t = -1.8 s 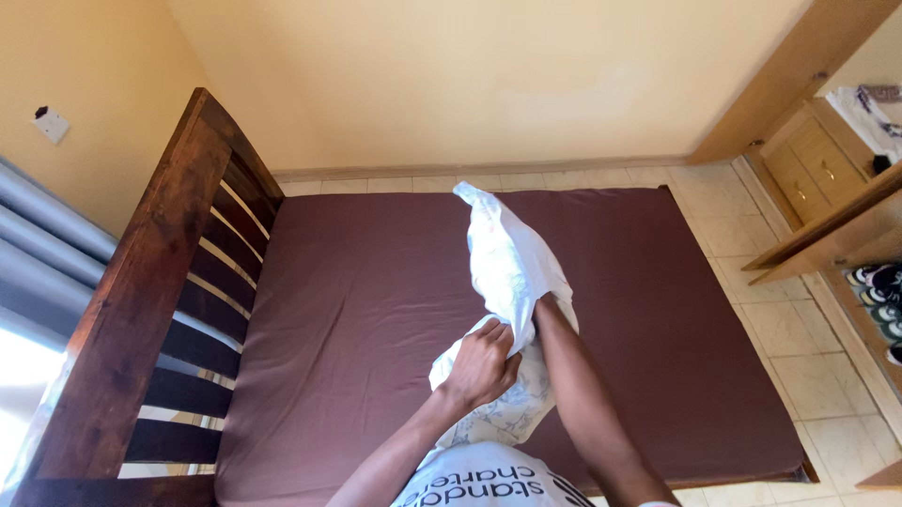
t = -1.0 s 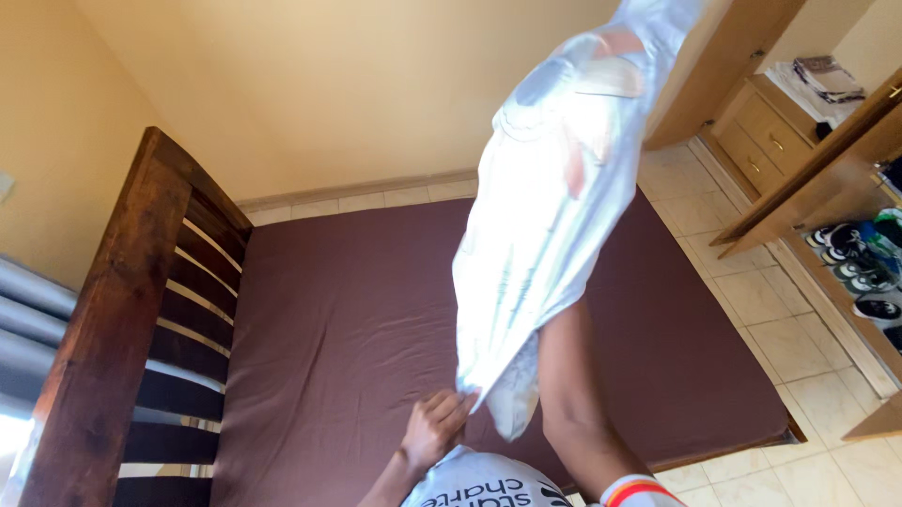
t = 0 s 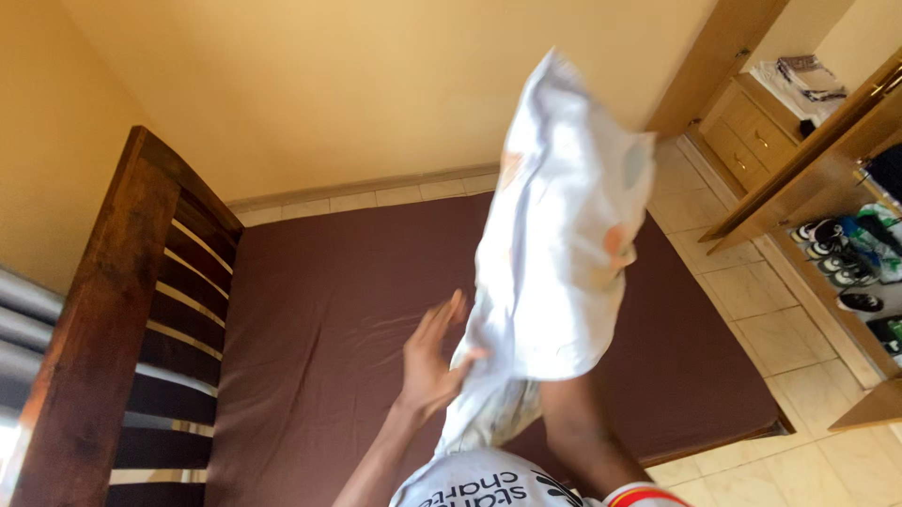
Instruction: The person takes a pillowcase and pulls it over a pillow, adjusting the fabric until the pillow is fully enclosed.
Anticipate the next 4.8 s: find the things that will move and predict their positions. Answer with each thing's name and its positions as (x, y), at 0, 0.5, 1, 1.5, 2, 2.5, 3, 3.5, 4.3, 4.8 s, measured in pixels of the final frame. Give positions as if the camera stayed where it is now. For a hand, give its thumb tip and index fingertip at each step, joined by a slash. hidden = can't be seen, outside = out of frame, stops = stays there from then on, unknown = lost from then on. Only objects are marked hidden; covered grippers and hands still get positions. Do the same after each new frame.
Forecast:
white pillowcase with large colorful flowers: (557, 232) (546, 273) (529, 279) (508, 288) (523, 262) (519, 264) (516, 247) (469, 242) (412, 257) (409, 302)
white pillow with small blue floral print: (500, 401) (508, 416) (502, 417) (496, 418) (490, 419) (486, 416) (490, 405) (483, 374) (464, 352) (528, 361)
left hand: (484, 352)/(455, 297) (494, 316)/(503, 312) (429, 292)/(438, 269) (469, 164)/(471, 166) (516, 280)/(481, 289) (537, 331)/(515, 325) (503, 398)/(443, 316) (430, 347)/(433, 329) (405, 402)/(407, 398) (434, 343)/(420, 318)
right hand: (532, 196)/(547, 172) (521, 254)/(532, 230) (529, 249)/(539, 226) (528, 252)/(538, 229) (506, 246)/(514, 225) (500, 242)/(508, 223) (491, 246)/(498, 227) unknown

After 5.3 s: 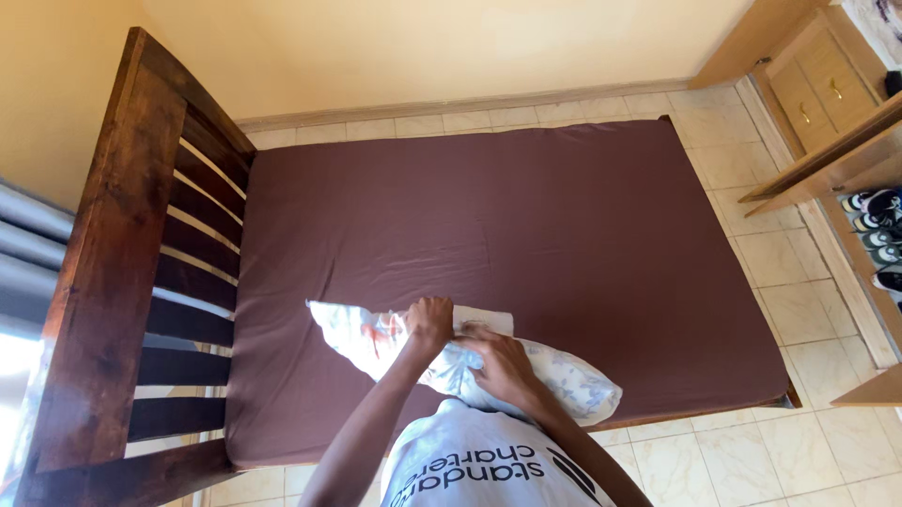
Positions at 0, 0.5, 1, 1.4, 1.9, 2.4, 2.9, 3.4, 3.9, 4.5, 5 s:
white pillowcase with large colorful flowers: (388, 338) (425, 301) (451, 207) (436, 204) (380, 258) (411, 278) (412, 249) (451, 187) (402, 211) (449, 216) (410, 254)
white pillow with small blue floral print: (528, 373) (521, 370) (488, 354) (495, 353) (490, 358) (523, 344) (506, 346) (496, 342) (527, 321) (487, 351) (461, 355)
left hand: (442, 322)/(438, 320) (501, 375)/(531, 366) (456, 302)/(460, 294) (487, 293)/(491, 295) (509, 321)/(521, 326) (505, 361)/(504, 358) (490, 362)/(494, 357) (424, 342)/(436, 327) (480, 298)/(443, 276) (442, 313)/(441, 283) (413, 321)/(409, 294)
right hand: (472, 366)/(454, 339) (502, 338)/(510, 327) (507, 281)/(496, 271) (501, 287)/(504, 269) (473, 287)/(469, 260) (436, 273)/(428, 246) (447, 224)/(448, 198) (470, 161)/(475, 141) (481, 264)/(486, 248) (514, 297)/(518, 288) (478, 348)/(477, 348)

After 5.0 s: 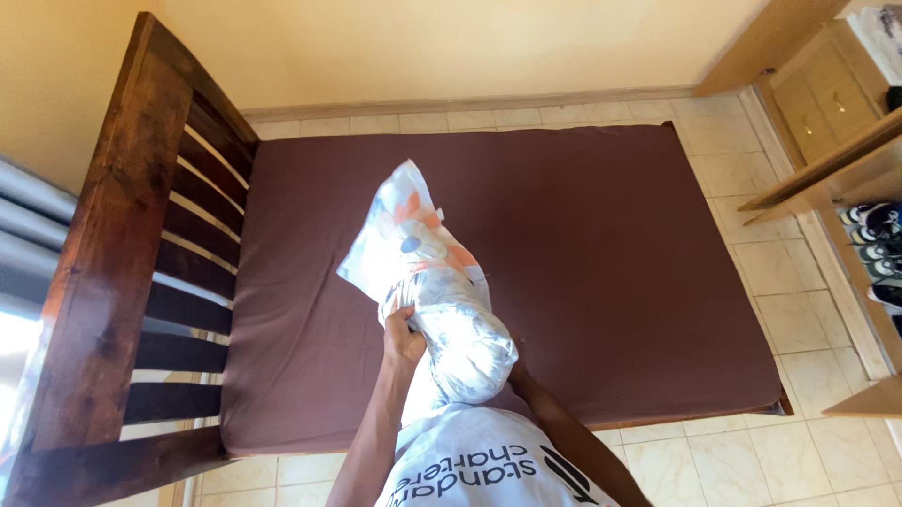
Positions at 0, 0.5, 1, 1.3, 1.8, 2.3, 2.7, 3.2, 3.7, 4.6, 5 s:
white pillowcase with large colorful flowers: (411, 242) (370, 239) (279, 296) (284, 269) (257, 314) (262, 306) (319, 282) (381, 347) (415, 307) (429, 309) (413, 305)
white pillow with small blue floral print: (458, 345) (416, 334) (407, 338) (393, 338) (407, 345) (401, 357) (393, 333) (420, 385) (443, 370) stops
left hand: (412, 309)/(409, 282) (357, 323)/(367, 306) (351, 341)/(340, 316) (328, 346)/(331, 323) (342, 355)/(334, 328) (335, 375)/(340, 348) (338, 382)/(343, 361) (315, 401)/(317, 400) (384, 321)/(385, 315) (394, 311)/(399, 310) (382, 303)/(388, 301)
right hand: (476, 340)/(474, 339) (461, 284)/(459, 284) (416, 333)/(418, 331) (379, 341)/(380, 340) (398, 344)/(399, 343) (333, 313)/(332, 310) (395, 254)/(397, 260) (410, 335)/(401, 333) (460, 304)/(455, 280) (406, 317)/(397, 311) (418, 300)/(413, 308)

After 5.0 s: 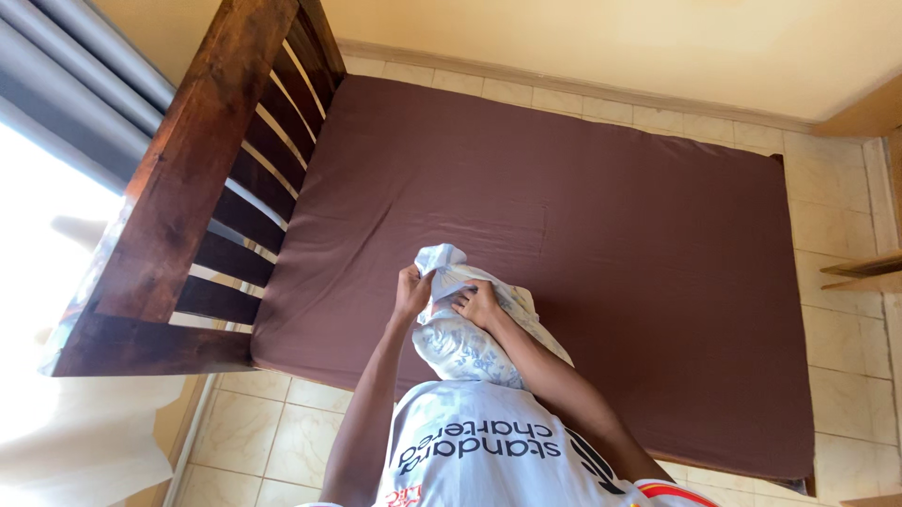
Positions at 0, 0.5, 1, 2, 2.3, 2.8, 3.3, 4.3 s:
white pillowcase with large colorful flowers: (462, 277) (466, 280) (469, 282) (448, 266) (422, 287) (451, 287) (462, 306) (445, 309)
white pillow with small blue floral print: (472, 345) (471, 347) (471, 348) (491, 345) (475, 354) (483, 358) (493, 358) (483, 347)
left hand: (435, 268)/(440, 268) (440, 274)/(443, 278) (443, 279)/(446, 287) (462, 301)/(457, 286) (454, 310)/(450, 296) (445, 352)/(447, 338) (456, 350)/(455, 325) (436, 355)/(435, 333)
right hand: (467, 274)/(459, 281) (456, 306)/(462, 298) (457, 278)/(446, 275) (459, 309)/(460, 303) (470, 308)/(479, 299) (522, 312)/(531, 307) (518, 338)/(512, 348) (535, 369)/(527, 338)

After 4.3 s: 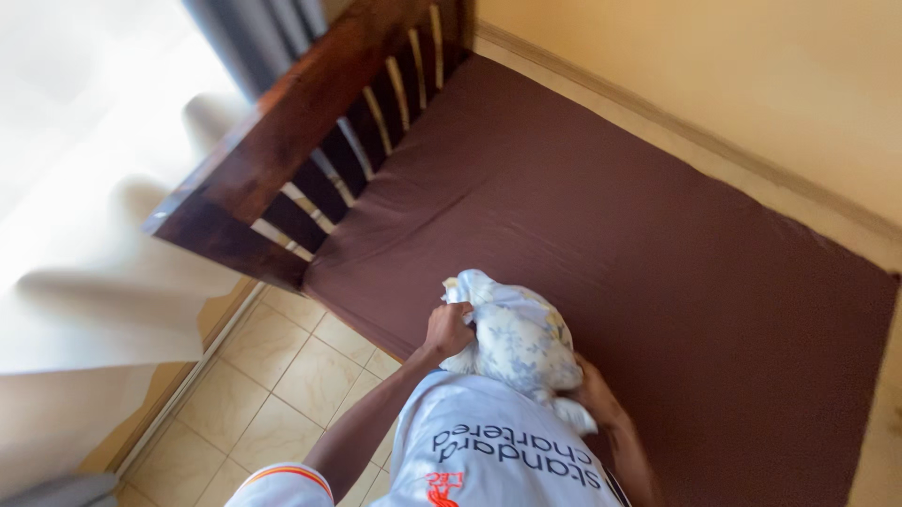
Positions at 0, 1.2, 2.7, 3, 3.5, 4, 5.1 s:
white pillowcase with large colorful flowers: (493, 296) (547, 284) (571, 285) (571, 293) (540, 255) (539, 253) (482, 309)
white pillow with small blue floral print: (516, 345) (538, 357) (549, 311) (565, 339) (534, 317) (508, 310) (500, 331)
left hand: (470, 335)/(476, 314) (518, 363)/(535, 300) (529, 273)/(537, 257) (560, 358)/(581, 329) (558, 311)/(565, 316) (581, 347)/(602, 347) (480, 304)/(481, 286)
right hand: (558, 387)/(560, 355) (563, 337)/(572, 333) (552, 317)/(583, 311) (647, 300)/(637, 327) (552, 340)/(613, 303) (515, 306)/(547, 275) (509, 340)/(522, 311)

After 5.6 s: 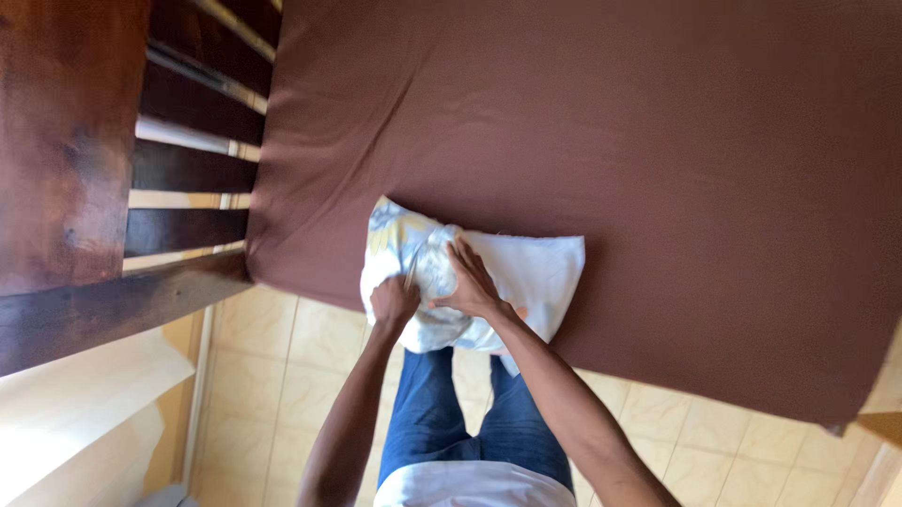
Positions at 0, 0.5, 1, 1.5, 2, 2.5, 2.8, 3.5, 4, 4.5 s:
white pillowcase with large colorful flowers: (465, 282) (465, 286) (456, 265) (445, 259) (445, 271) (432, 272) (442, 266) (447, 271) (437, 284) (433, 290)
white pillow with small blue floral print: (440, 275) (452, 286) (441, 295) (454, 263) hidden hidden hidden hidden hidden hidden
left hand: (410, 282)/(404, 281) (438, 286)/(442, 253) (389, 314)/(369, 300) (393, 300)/(392, 297) (460, 312)/(461, 288) (422, 293)/(422, 284) (454, 288)/(457, 287) (458, 287)/(460, 289) (409, 296)/(428, 301) (355, 328)/(371, 316)
right hand: (431, 308)/(451, 241) (435, 287)/(442, 270) (427, 275)/(441, 253) (424, 305)/(412, 291) (447, 311)/(441, 308) (443, 330)/(439, 319) (463, 317)/(461, 304) (446, 311)/(440, 307) (410, 278)/(411, 275) (388, 284)/(385, 273)

